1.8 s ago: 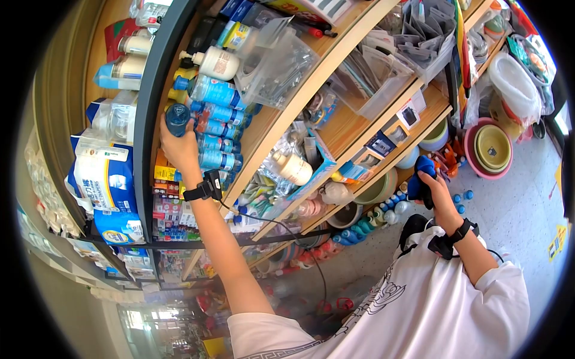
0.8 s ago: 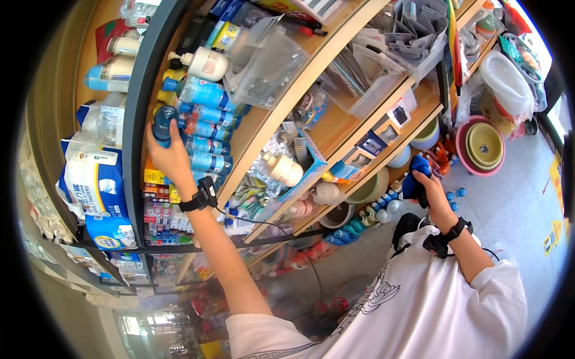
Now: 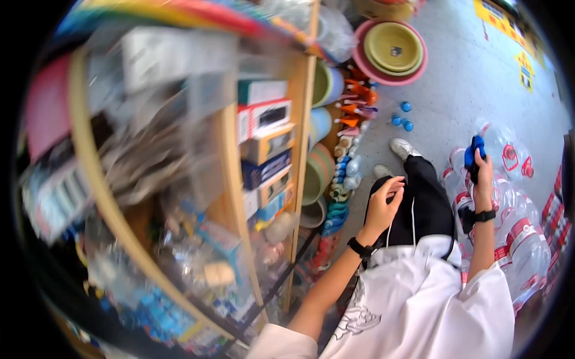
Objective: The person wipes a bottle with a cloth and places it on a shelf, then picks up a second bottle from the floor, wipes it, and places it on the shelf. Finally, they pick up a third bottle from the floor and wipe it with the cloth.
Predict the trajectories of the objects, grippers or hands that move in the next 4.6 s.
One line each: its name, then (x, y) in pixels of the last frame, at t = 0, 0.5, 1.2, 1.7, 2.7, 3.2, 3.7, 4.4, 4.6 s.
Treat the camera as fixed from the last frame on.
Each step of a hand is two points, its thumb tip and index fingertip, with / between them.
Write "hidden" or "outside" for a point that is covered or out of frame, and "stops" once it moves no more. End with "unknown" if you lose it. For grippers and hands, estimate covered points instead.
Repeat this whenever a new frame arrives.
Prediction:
blue and dark gray cloth: (474, 156) (434, 169) (427, 162) (427, 154) (247, 330) (250, 337) (283, 332) (256, 340) (264, 335)
blue bottle with blue cap: (396, 120) (396, 120) (396, 118) (388, 144) (313, 303) (271, 335) (260, 334) (242, 328) (244, 326)
left hand: (401, 187)/(401, 176) (400, 132)/(387, 123) (403, 120)/(395, 113) (396, 147)/(386, 136) (315, 309)/(299, 291) (276, 345)/(255, 329) (257, 342)/(241, 325) (230, 335)/(230, 322) (230, 337)/(227, 323)
right hand: (476, 147)/(473, 150) (435, 164)/(434, 168) (428, 159)/(430, 161) (434, 151)/(432, 158) (273, 352)/(273, 350) (256, 346)/(248, 332) (270, 333)/(266, 313) (273, 346)/(251, 339) (278, 337)/(254, 334)

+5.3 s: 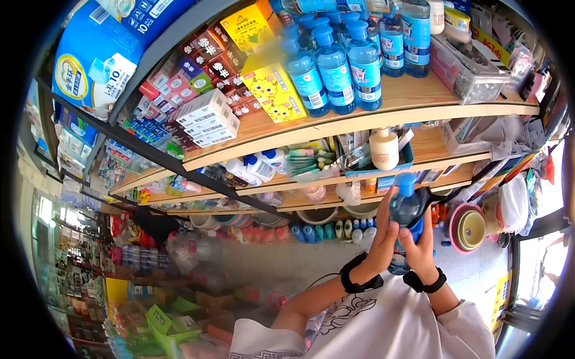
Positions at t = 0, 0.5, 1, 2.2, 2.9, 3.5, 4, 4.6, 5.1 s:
blue and dark gray cloth: (420, 215) (436, 211) (420, 208) (431, 213) (434, 214) (407, 209) (398, 218) (408, 228) (407, 255)
blue bottle with blue cap: (404, 218) (415, 213) (405, 219) (414, 212) (425, 199) (429, 209) (426, 201) (440, 199) (407, 211)
left hand: (394, 219)/(391, 194) (415, 249)/(408, 214) (405, 236)/(396, 210) (406, 237)/(392, 210) (413, 238)/(403, 209) (414, 248)/(401, 215) (397, 242)/(392, 211) (375, 235)/(368, 197) (414, 196)/(409, 178)
right hand: (401, 229)/(418, 195) (419, 216)/(442, 187) (419, 222)/(418, 200) (418, 205)/(428, 193) (426, 209)/(444, 191) (446, 208)/(438, 192) (410, 230)/(432, 200) (420, 232)/(452, 204) (409, 257)/(421, 214)

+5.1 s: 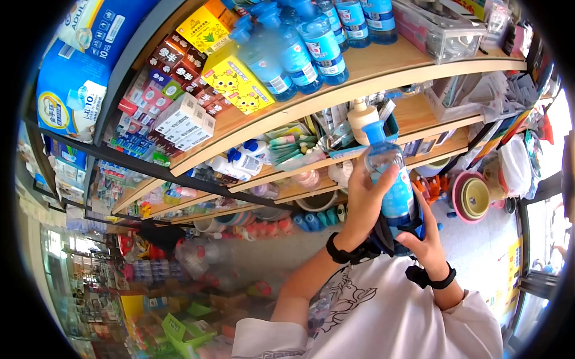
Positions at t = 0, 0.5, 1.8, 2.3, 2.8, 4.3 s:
blue and dark gray cloth: (398, 232) (414, 217) (411, 192) (417, 190) (429, 161) (449, 167)
blue bottle with blue cap: (391, 184) (394, 196) (406, 216) (408, 214) (414, 195) (381, 36)
left hand: (394, 166)/(388, 148) (413, 207)/(375, 168) (420, 230)/(411, 200) (414, 228)/(406, 194) (423, 214)/(412, 183) (407, 33)/(388, 29)
right hand: (398, 233)/(409, 185) (430, 193)/(405, 191) (416, 205)/(423, 184) (425, 208)/(431, 187) (445, 192)/(428, 171) (469, 137)/(460, 119)

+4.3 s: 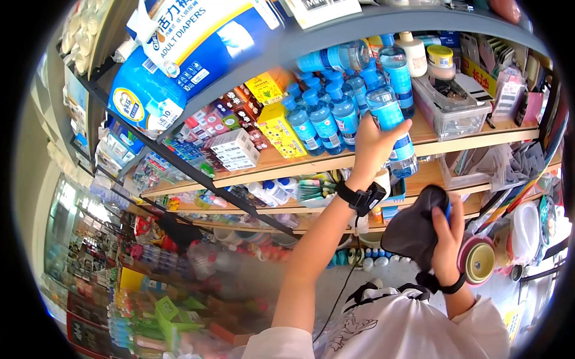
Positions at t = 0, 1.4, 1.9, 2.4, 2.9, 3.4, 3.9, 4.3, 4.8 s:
blue and dark gray cloth: (417, 228) (412, 141) (399, 151) (397, 152) (389, 152) (389, 150) (388, 153) (388, 162) (388, 161)
blue bottle with blue cap: (389, 121) (382, 86) (383, 84) (376, 82) (367, 86) stops
left hand: (409, 120)/(397, 114) (393, 110)/(364, 81) (349, 73)/(340, 41) (342, 73)/(336, 43) (331, 79)/(334, 49) (328, 85)/(339, 55) (348, 79)/(343, 49) (348, 76)/(332, 45) (345, 78)/(329, 51)
right hand: (438, 208)/(436, 193) (383, 88)/(402, 65) (375, 95)/(400, 68) (371, 94)/(394, 66) (360, 95)/(383, 68) (364, 99)/(383, 70) (370, 102)/(383, 75) (373, 116)/(386, 88) (370, 118)/(386, 88)

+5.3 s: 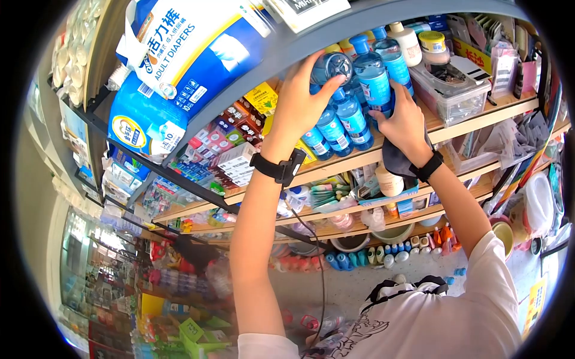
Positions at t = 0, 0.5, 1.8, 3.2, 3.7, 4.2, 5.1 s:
blue and dark gray cloth: (397, 156) (396, 157) (398, 146) (468, 278) (464, 266) (464, 266) (458, 265)
blue bottle with blue cap: (331, 69) (330, 69) (334, 67) (316, 68) stops
blue bottle with blue cap: (374, 82) (380, 80) (380, 83) (397, 93) (397, 93) (394, 91) (416, 82)
left hand: (341, 77)/(324, 52) (341, 77)/(322, 52) (348, 79)/(322, 49) (458, 272)/(461, 261) (448, 177)/(442, 169) (415, 111)/(392, 98) (432, 107)/(402, 94)
right hand: (377, 109)/(392, 80) (384, 107)/(398, 79) (391, 119)/(409, 84) (478, 275)/(478, 266) (462, 276)/(471, 260) (462, 281)/(470, 259) (456, 277)/(465, 257)

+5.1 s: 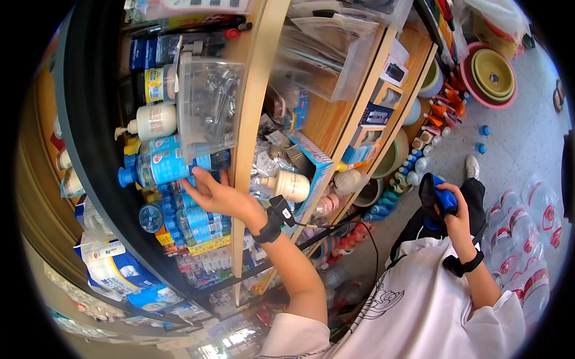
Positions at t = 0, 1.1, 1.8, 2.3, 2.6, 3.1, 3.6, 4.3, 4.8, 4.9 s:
blue and dark gray cloth: (437, 202) (496, 178) (502, 175) (467, 191) (415, 235) (393, 238) (347, 261) (322, 264) (329, 267) (328, 272)
blue bottle with blue cap: (171, 166) hidden hidden (163, 185) stops
blue bottle with blue cap: (482, 148) (482, 148) (483, 151) (452, 211) (382, 264) (341, 281) (312, 253) (337, 242) (340, 265) (340, 266)
left hand: (195, 167)/(186, 172) (483, 157)/(478, 141) (488, 155)/(484, 145) (463, 218)/(460, 193) (390, 284)/(379, 248) (332, 306)/(315, 279) (292, 268)/(289, 244) (326, 242)/(325, 217) (296, 277)/(311, 237) (306, 287)/(310, 240)
right hand: (445, 217)/(439, 188) (501, 178)/(501, 176) (510, 184)/(508, 179) (470, 218)/(457, 195) (426, 255)/(426, 220) (401, 241)/(382, 226) (341, 271)/(339, 244) (326, 285)/(325, 242) (325, 279)/(323, 239) (318, 280)/(322, 240)

